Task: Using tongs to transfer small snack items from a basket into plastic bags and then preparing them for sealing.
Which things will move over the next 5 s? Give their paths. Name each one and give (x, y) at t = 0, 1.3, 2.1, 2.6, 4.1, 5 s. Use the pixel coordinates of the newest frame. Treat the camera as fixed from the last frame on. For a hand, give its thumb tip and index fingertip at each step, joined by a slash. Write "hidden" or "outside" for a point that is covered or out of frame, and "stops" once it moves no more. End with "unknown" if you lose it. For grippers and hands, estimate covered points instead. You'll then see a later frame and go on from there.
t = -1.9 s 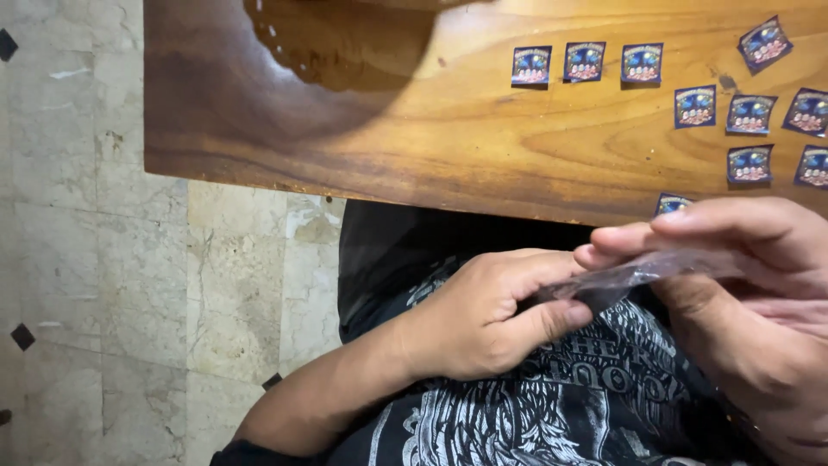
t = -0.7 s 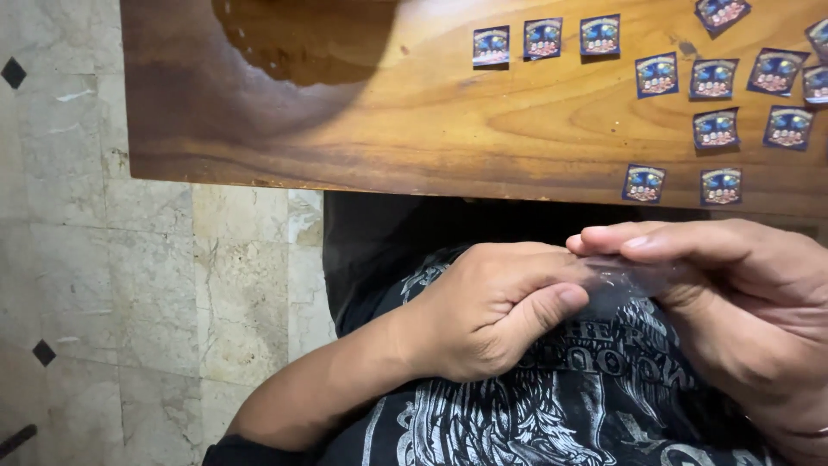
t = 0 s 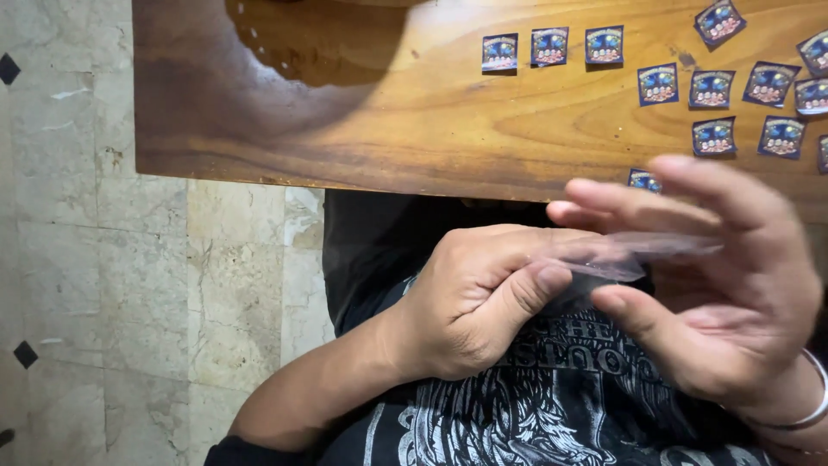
small clear plastic bag of brown snacks: (605, 265) (519, 232) (523, 269) (523, 261) (535, 269) (520, 282)
left hand: (561, 273)/(611, 251) (471, 181)/(523, 175) (505, 203)/(548, 190) (506, 198)/(545, 184) (531, 199)/(561, 195) (515, 217)/(530, 201)
right hand: (609, 298)/(654, 175) (534, 296)/(520, 197) (523, 306)/(504, 296) (535, 273)/(511, 266) (557, 273)/(544, 253) (540, 265)/(537, 258)

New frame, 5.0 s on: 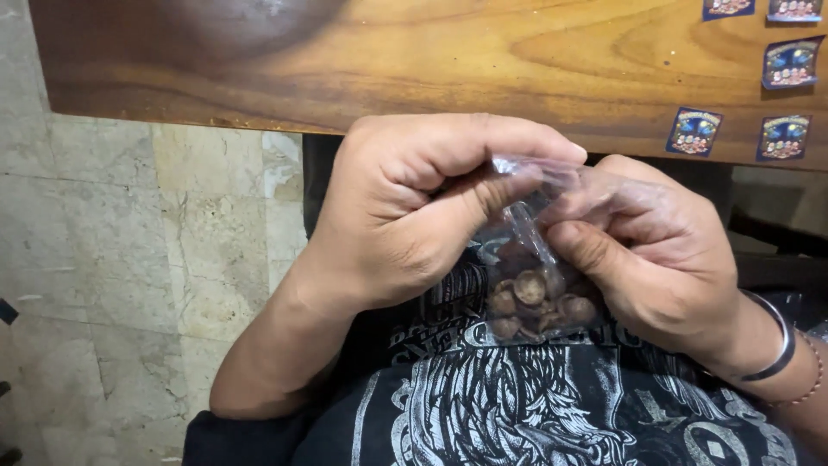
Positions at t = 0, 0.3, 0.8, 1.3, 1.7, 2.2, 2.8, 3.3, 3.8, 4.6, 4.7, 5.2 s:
small clear plastic bag of brown snacks: (541, 259) (537, 247) (558, 254) (567, 245) (573, 237) (585, 238) (590, 254) (570, 264) (557, 241) (567, 228) (567, 193) (551, 217)
left hand: (546, 181)/(567, 159) (541, 178)/(572, 159) (526, 163)/(549, 145) (527, 157)/(552, 146) (521, 135)/(545, 140) (522, 126)/(543, 119) (514, 155)/(564, 168) (502, 136)/(537, 149) (525, 159)/(539, 111) (579, 248)/(592, 159) (586, 255)/(614, 190) (583, 251)/(584, 170)
right hand: (562, 235)/(558, 226) (563, 241)/(556, 218) (603, 216)/(578, 185) (612, 206)/(593, 184) (610, 205)/(583, 187) (611, 193)/(586, 172) (595, 206)/(583, 183) (585, 223)/(571, 218) (594, 218)/(575, 205) (600, 225)/(600, 195) (600, 223)/(606, 194) (579, 230)/(580, 207)

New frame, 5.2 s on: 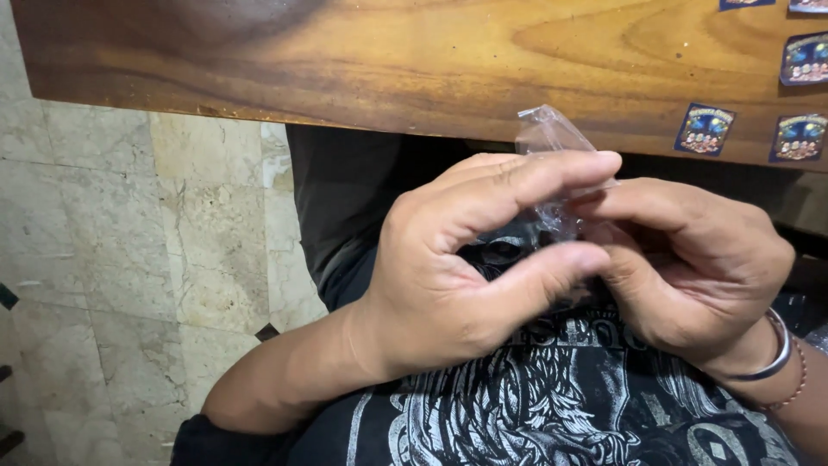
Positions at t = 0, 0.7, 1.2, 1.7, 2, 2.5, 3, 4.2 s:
small clear plastic bag of brown snacks: (560, 214) (537, 199) (579, 191) (642, 221) (642, 188) (638, 191) (618, 215) (548, 271)
left hand: (595, 251)/(599, 165) (517, 182)/(563, 128) (545, 194)/(625, 141) (599, 205)/(719, 164) (611, 207)/(724, 104) (639, 181)/(753, 28) (567, 211)/(595, 207) (513, 226)/(534, 227)
right hand: (588, 227)/(590, 203) (560, 222)/(564, 173) (576, 265)/(576, 211) (660, 243)/(704, 203) (653, 198)/(653, 174) (630, 193)/(633, 131) (646, 202)/(610, 213) (575, 220)/(570, 219)

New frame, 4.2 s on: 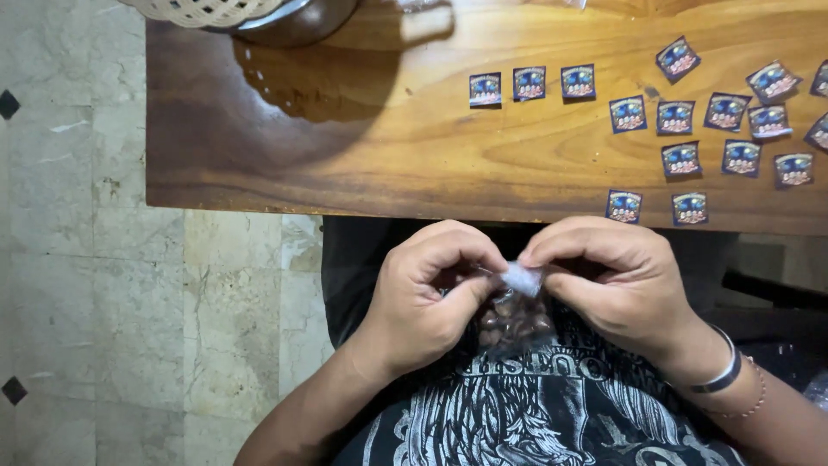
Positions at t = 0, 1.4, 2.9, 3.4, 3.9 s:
small clear plastic bag of brown snacks: (516, 311) (521, 289) (534, 294) (646, 61) outside
small dark blue printed sticker: (682, 160) (708, 140) hidden hidden hidden
left hand: (487, 278)/(499, 277) (516, 281)/(535, 253) (535, 305)/(558, 244) (597, 286)/(615, 266) (301, 163)/(322, 109)
right hand: (534, 273)/(529, 272) (733, 158)/(731, 144) (546, 307)/(540, 285) (680, 75)/(679, 38) outside

